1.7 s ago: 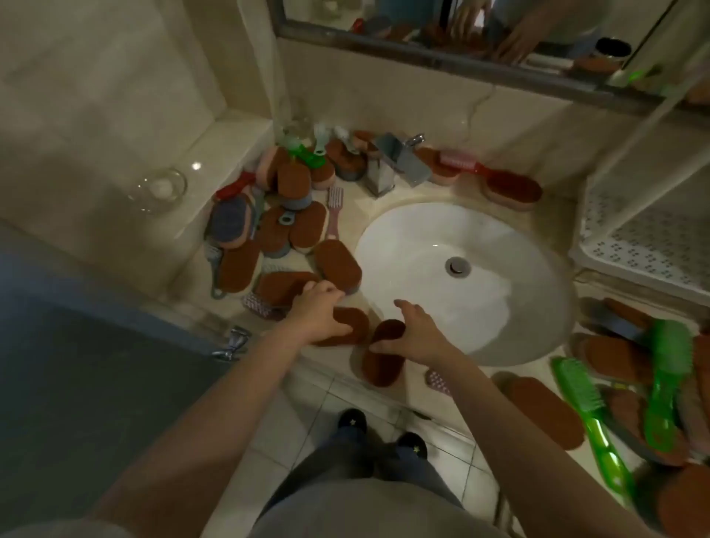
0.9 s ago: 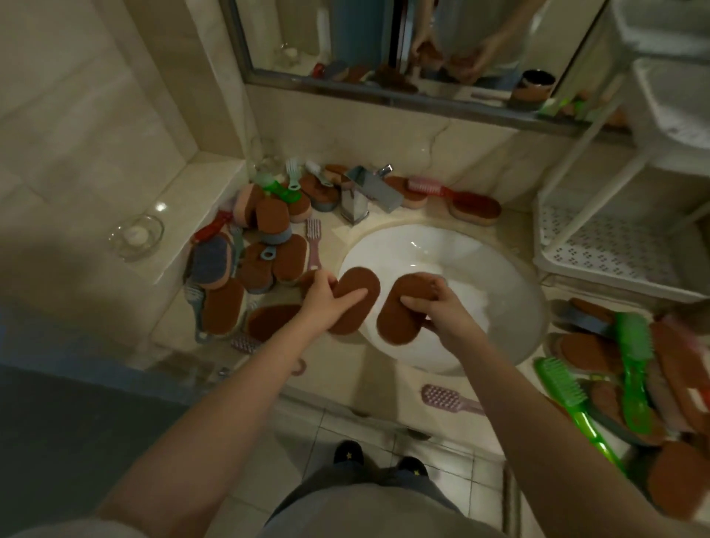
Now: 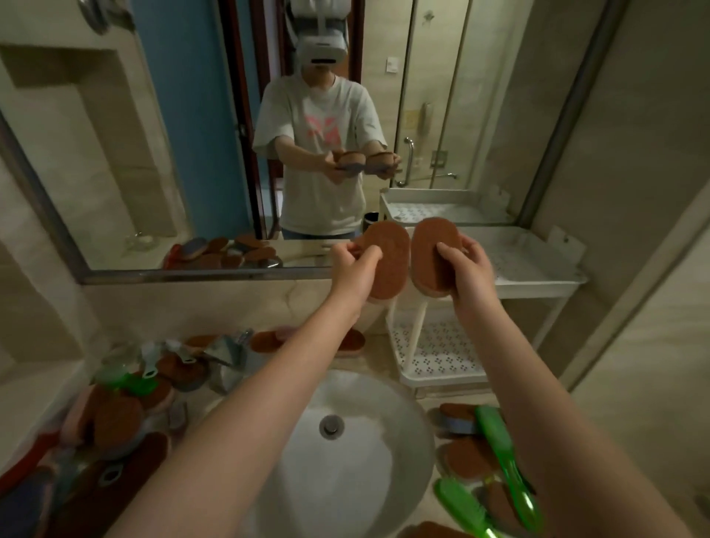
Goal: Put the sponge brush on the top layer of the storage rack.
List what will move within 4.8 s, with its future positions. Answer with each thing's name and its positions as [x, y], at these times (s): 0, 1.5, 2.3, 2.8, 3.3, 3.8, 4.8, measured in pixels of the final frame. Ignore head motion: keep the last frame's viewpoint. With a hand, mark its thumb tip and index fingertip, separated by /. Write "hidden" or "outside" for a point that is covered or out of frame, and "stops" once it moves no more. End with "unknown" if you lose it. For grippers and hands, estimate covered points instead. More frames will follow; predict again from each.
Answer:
brown and pink oval sponge: [385, 260] [466, 248] [489, 246] stops
brown and pink oval sponge: [435, 256] [503, 245] [517, 245] stops
brown and blue oval sponge: [435, 531] [435, 531] [435, 531] [435, 531] [435, 531] outside [273, 487]
left hand: [376, 248]/[362, 244] [483, 257]/[474, 241] [505, 255]/[495, 241] [489, 246]/[480, 237] [424, 364]/[422, 361] [387, 492]/[377, 481] [185, 503]/[151, 501]
right hand: [437, 245]/[447, 237] [506, 251]/[498, 251] [521, 247]/[514, 247] [513, 257]/[508, 250] [449, 371]/[443, 363] outside/[419, 504] [251, 493]/[273, 436]

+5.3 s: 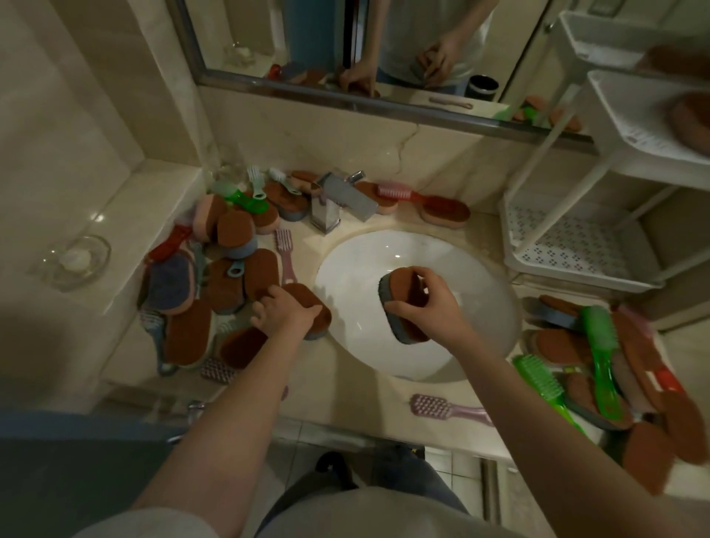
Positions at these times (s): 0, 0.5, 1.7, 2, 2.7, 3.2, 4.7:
brown and blue oval sponge: [405, 305] [432, 285] [669, 118] [702, 106] [693, 106] [686, 108] [676, 119]
brown and blue oval sponge: [306, 310] [348, 275] [626, 80] [634, 73] [632, 104] [646, 106] [630, 109]
left hand: [320, 304]/[272, 293] [349, 263]/[320, 249] [636, 43]/[597, 46] [644, 37]/[606, 41] [647, 63]/[612, 63] [652, 132]/[640, 98] [546, 230]/[540, 232]
right hand: [384, 302]/[407, 269] [414, 270]/[448, 253] [643, 99]/[689, 85] [672, 120]/[665, 104] [691, 108]/[670, 100] [688, 110]/[672, 99] [621, 251]/[619, 242]

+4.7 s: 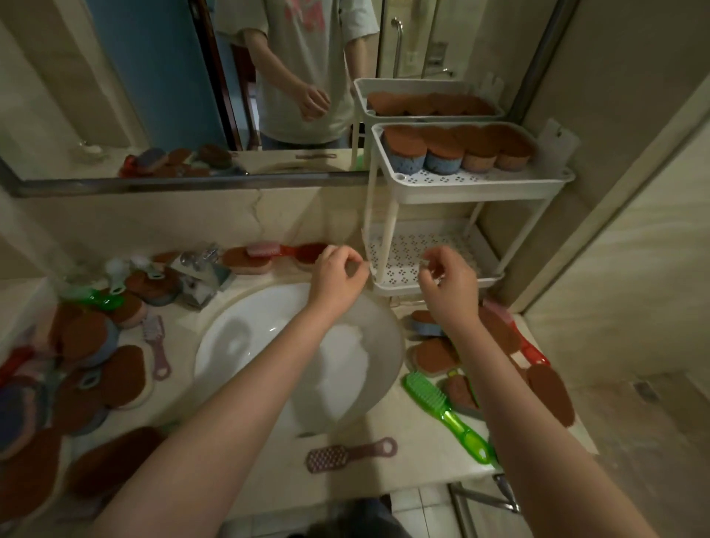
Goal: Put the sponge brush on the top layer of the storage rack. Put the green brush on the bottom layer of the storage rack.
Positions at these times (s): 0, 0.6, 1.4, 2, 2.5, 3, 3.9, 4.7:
green plastic brush: hidden [470, 354] [410, 308] [359, 334] [346, 333] [352, 306] [363, 290] [425, 286]
green plastic brush: [448, 416] [448, 416] [448, 416] [437, 408] [422, 413] [393, 334] [384, 310] [464, 280]
left hand: [364, 264]/[361, 266] [399, 362]/[398, 363] [420, 359]/[425, 359] [365, 377]/[360, 384] [354, 375]/[349, 382] [367, 349]/[373, 349] [370, 337]/[372, 338] [433, 304]/[429, 313]
right hand: [424, 266]/[422, 259] [459, 365]/[475, 357] [401, 324]/[414, 327] [419, 398]/[432, 389] [397, 388]/[416, 379] [390, 306]/[401, 308] [382, 328]/[382, 335] [467, 287]/[465, 293]

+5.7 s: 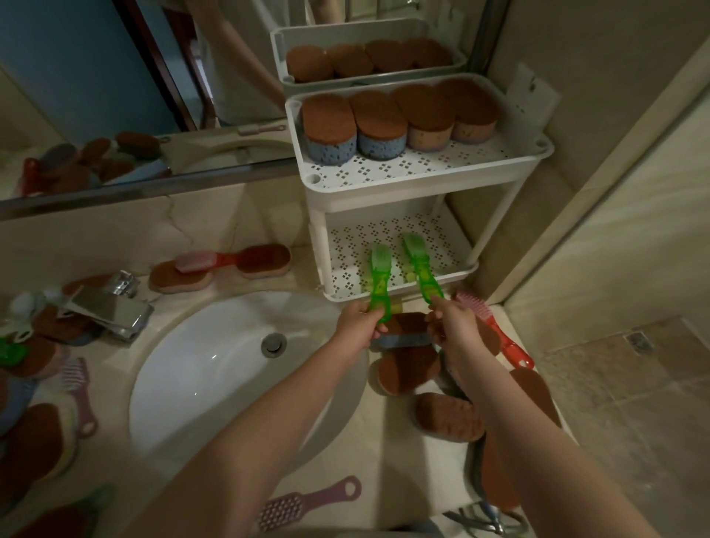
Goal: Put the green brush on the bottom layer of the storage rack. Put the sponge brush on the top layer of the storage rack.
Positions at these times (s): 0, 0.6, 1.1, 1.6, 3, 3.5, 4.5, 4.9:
green plastic brush: [380, 283] [408, 246] [422, 239] [424, 236] [420, 244] stops
green plastic brush: [424, 271] [441, 239] [446, 235] [440, 238] stops
brown and blue oval sponge: [404, 329] [404, 329] [404, 329] [404, 329] [414, 308] [391, 226] [373, 123] [396, 156]
brown and pink oval sponge: [475, 377] [475, 377] [475, 377] [475, 377] [468, 337] [462, 222] [463, 147] [475, 148]
left hand: [381, 307]/[382, 314] [408, 267]/[405, 268] [428, 262]/[429, 268] [433, 261]/[433, 261] [421, 323]/[400, 295] [410, 255]/[374, 217] [379, 145]/[356, 91] [398, 162]/[394, 136]
right hand: [429, 297]/[428, 308] [453, 265]/[452, 273] [457, 268]/[456, 278] [477, 260]/[472, 261] [445, 321]/[462, 297] [454, 183]/[473, 163] [437, 149]/[431, 149] [469, 136]/[459, 148]

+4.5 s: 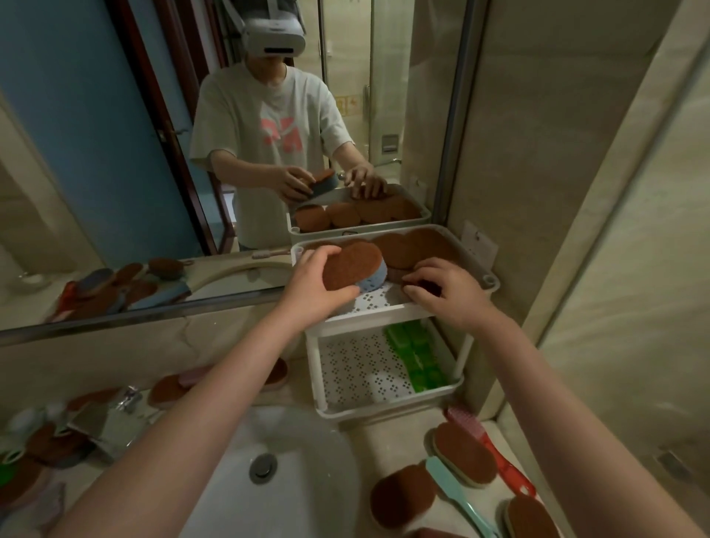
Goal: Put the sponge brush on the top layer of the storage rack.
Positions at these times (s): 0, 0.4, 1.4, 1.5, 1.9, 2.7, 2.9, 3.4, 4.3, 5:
brown and blue oval sponge: [355, 268] [374, 290] stops
brown and pink oval sponge: [427, 284] [436, 284] stops
brown and pink oval sponge: [403, 496] [403, 496] [403, 496] [403, 496] [402, 496] [364, 456] [346, 434] [318, 355] [381, 242] [376, 235]
worn brown and gray sponge: outside outside outside outside outside [416, 494] [404, 444] [376, 358] [434, 239] [439, 228]
left hand: [359, 285]/[342, 247] [375, 296]/[373, 276] [339, 387]/[342, 382] [339, 417]/[341, 408] [390, 506]/[389, 473] [371, 494]/[346, 444] [358, 471]/[326, 428] [345, 389]/[290, 347] [374, 243]/[352, 229] [373, 237]/[346, 224]
right hand: [406, 286]/[403, 284] [429, 277]/[425, 284] [386, 398]/[387, 385] [391, 433]/[392, 426] outside/[416, 512] [407, 514]/[412, 465] [389, 457]/[402, 416] [356, 359]/[395, 342] [415, 268]/[451, 225] [436, 238]/[452, 220]

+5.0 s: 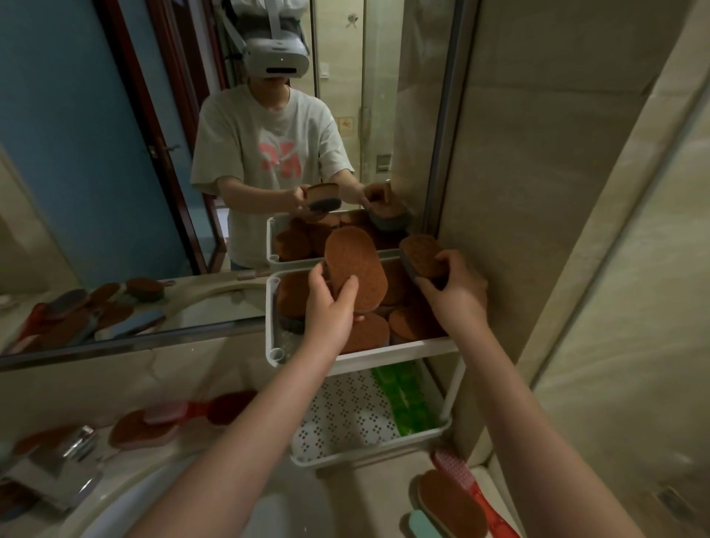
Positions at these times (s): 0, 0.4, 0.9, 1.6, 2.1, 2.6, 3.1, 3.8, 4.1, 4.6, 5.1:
brown and pink oval sponge: [355, 270] [364, 269] [385, 268] stops
brown and cream oval sponge: [451, 505] [451, 505] [451, 505] [451, 505] [451, 505] [439, 506] [439, 501] [364, 485] [355, 517] outside outside
left hand: [350, 273]/[323, 256] [355, 264]/[329, 259] [383, 255]/[359, 260] [373, 265]/[352, 261] [350, 388]/[349, 393] [371, 478]/[370, 475] [374, 495]/[370, 486] [349, 470]/[353, 475] [336, 494]/[334, 495] [357, 535]/[355, 532] [353, 521]/[352, 510]
right hand: [420, 273]/[437, 254] [422, 282]/[437, 259] [437, 293]/[438, 284] [423, 301]/[424, 288] [408, 395]/[409, 387] [436, 515]/[435, 468] [443, 522]/[438, 478] [361, 519]/[374, 475] [380, 524]/[398, 504] outside outside

